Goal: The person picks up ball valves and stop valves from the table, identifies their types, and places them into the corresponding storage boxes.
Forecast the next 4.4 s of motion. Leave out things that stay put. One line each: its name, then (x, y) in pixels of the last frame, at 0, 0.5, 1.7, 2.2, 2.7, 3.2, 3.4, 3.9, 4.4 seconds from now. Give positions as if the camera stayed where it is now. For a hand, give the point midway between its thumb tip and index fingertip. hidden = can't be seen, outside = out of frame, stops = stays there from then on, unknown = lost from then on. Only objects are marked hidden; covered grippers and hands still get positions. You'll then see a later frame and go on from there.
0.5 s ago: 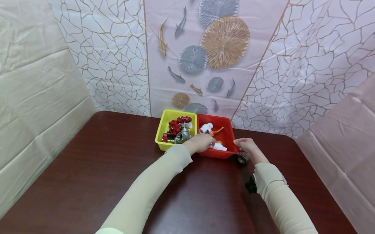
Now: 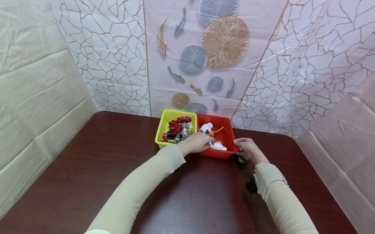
metal ball valve with gray lever: (243, 159) (243, 159) (243, 159) (243, 155) (240, 153) (240, 151) (241, 150) (241, 149) (245, 148)
left hand: (216, 145) (212, 146) (196, 151) (181, 160) (171, 163) (171, 166) (171, 167) (172, 169) (186, 162)
right hand: (237, 141) (238, 141) (245, 145) (241, 151) (238, 152) (237, 152) (237, 151) (237, 149) (245, 150)

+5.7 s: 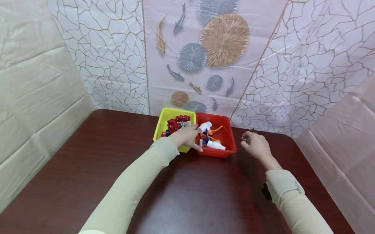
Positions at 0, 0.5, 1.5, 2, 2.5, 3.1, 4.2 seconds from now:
metal ball valve with gray lever: (247, 138) (234, 134) (215, 129) (214, 129) (213, 133) (212, 136) (215, 138)
right hand: (246, 139) (234, 135) (216, 131) (216, 131) (215, 135) (214, 138) (216, 136)

